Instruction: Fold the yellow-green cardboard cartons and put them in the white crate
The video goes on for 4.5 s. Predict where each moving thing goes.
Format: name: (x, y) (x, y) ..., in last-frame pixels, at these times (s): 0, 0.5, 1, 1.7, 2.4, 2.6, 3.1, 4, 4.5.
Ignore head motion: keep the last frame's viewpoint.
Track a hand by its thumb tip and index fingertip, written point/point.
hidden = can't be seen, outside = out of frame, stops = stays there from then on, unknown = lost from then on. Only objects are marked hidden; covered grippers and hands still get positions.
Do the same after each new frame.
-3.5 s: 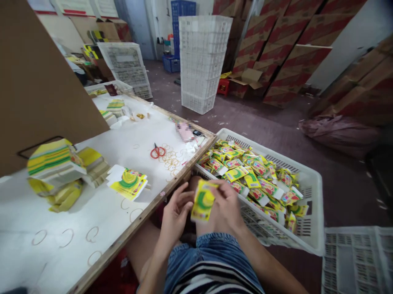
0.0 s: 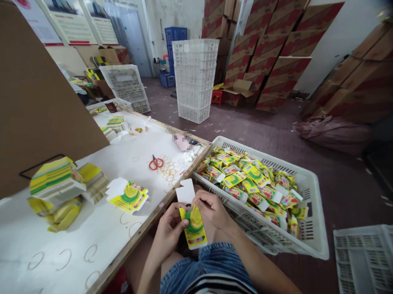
yellow-green cardboard carton: (193, 220) (190, 218) (191, 220) (235, 187) (240, 192) stops
yellow-green cardboard carton: (129, 196) (129, 196) (129, 196) (129, 196) (132, 192) (135, 193) (150, 201) (192, 206) (203, 216)
left hand: (190, 219)/(186, 211) (189, 215)/(186, 200) (189, 212)/(186, 198) (181, 207)/(176, 196) (141, 207)/(139, 199) (142, 206)/(140, 200) (143, 207)/(146, 203) (188, 209)/(178, 191) (200, 218)/(191, 194)
right hand: (194, 200)/(192, 207) (195, 205)/(189, 201) (191, 206)/(190, 199) (232, 182)/(226, 180) (137, 198)/(141, 186) (142, 193)/(145, 187) (158, 198)/(161, 194) (194, 207)/(193, 187) (205, 199)/(201, 192)

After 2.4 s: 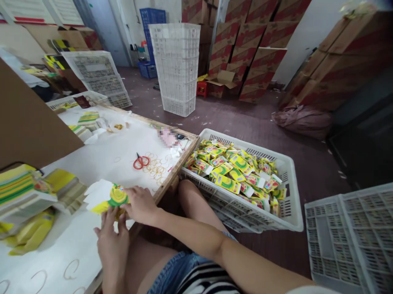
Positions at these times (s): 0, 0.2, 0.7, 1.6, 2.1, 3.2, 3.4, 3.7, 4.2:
yellow-green cardboard carton: (112, 198) (116, 199) (132, 208) (180, 207) (192, 216) (203, 185) (243, 161) hidden hidden
yellow-green cardboard carton: hidden hidden hidden (111, 202) (111, 202) (111, 202) (111, 202) (113, 204) (134, 205)
left hand: (125, 213)/(123, 205) (127, 211)/(124, 205) (125, 214)/(130, 208) (177, 209)/(165, 191) (189, 216)/(179, 192) (171, 206)/(162, 192) (139, 204)/(121, 197) (139, 209)/(128, 198) (123, 209)/(119, 199)
right hand: (120, 204)/(124, 189) (125, 198)/(129, 191) (143, 201)/(146, 197) (183, 205)/(180, 184) (194, 196)/(190, 190) (211, 182)/(211, 178) (211, 177)/(211, 176) (138, 196)/(140, 189) (144, 195)/(148, 192)

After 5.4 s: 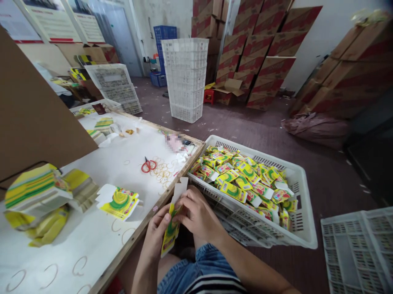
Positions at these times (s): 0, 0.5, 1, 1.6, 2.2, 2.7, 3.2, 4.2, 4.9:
yellow-green cardboard carton: (173, 220) (171, 219) (174, 216) (174, 214) (173, 214) (177, 212) (176, 211) (184, 218) (187, 218)
left hand: (169, 212)/(174, 203) (173, 209)/(171, 201) (172, 206)/(171, 202) (178, 211)/(175, 196) (175, 209)/(175, 203) (175, 208)/(171, 206) (172, 210)/(162, 194) (180, 214)/(177, 202) (184, 212)/(181, 198)
right hand: (177, 215)/(175, 212) (175, 212)/(178, 192) (177, 204)/(179, 197) (176, 208)/(175, 212) (179, 206)/(174, 203) (183, 201)/(182, 207) (181, 205)/(180, 190) (187, 204)/(180, 200) (189, 199)/(183, 198)

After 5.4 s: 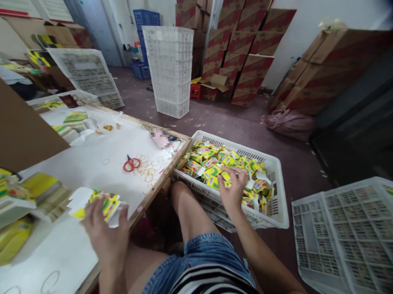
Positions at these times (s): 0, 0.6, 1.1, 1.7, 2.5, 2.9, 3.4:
yellow-green cardboard carton: (98, 204) (94, 206) (109, 220) (139, 213) (153, 221) (162, 225) (163, 219)
left hand: (131, 204)/(113, 193) (114, 215)/(94, 209) (113, 220)/(117, 209) (135, 216)/(138, 206) (148, 221)/(141, 206) (157, 225)/(148, 199) (160, 217)/(157, 200)
right hand: (217, 176)/(216, 171) (105, 209)/(110, 198) (125, 208)/(129, 203) (143, 211)/(146, 205) (156, 216)/(151, 196) (160, 203)/(158, 206) (164, 210)/(161, 197)

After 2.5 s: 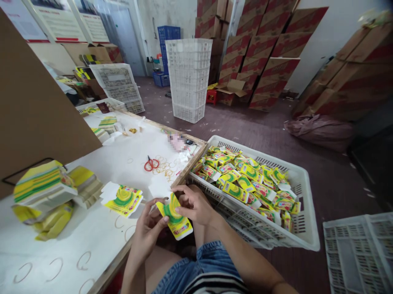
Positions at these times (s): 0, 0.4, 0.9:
yellow-green cardboard carton: (174, 216) (183, 221) (183, 215)
left hand: (169, 216)/(161, 202) (176, 221)/(167, 196) (178, 214)/(175, 197)
right hand: (175, 212)/(171, 193) (179, 201)/(177, 203) (182, 208)/(179, 195)

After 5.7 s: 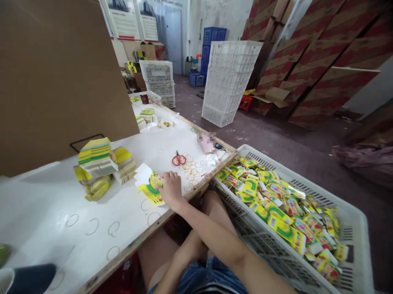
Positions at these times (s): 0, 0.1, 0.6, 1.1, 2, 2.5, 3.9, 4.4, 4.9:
yellow-green cardboard carton: (152, 186) (154, 185) (198, 214) (213, 208) (225, 222) (225, 221) hidden hidden hidden
yellow-green cardboard carton: hidden hidden (155, 183) (155, 183) (155, 183) (155, 183) (154, 181) (208, 209) (214, 208)
left hand: (212, 235)/(212, 225) (206, 239)/(209, 233) (195, 213)/(201, 200) (211, 206)/(202, 194) (222, 217)/(221, 202) (223, 218)/(224, 201) (161, 191)/(161, 188) (200, 205)/(202, 197) (212, 204)/(207, 195)
right hand: (155, 184)/(159, 179) (161, 180)/(164, 179) (201, 207)/(202, 206) (215, 206)/(216, 210) (234, 209)/(227, 203) (228, 215)/(228, 204) (199, 185)/(196, 190) (217, 207)/(216, 201) (218, 207)/(220, 211)

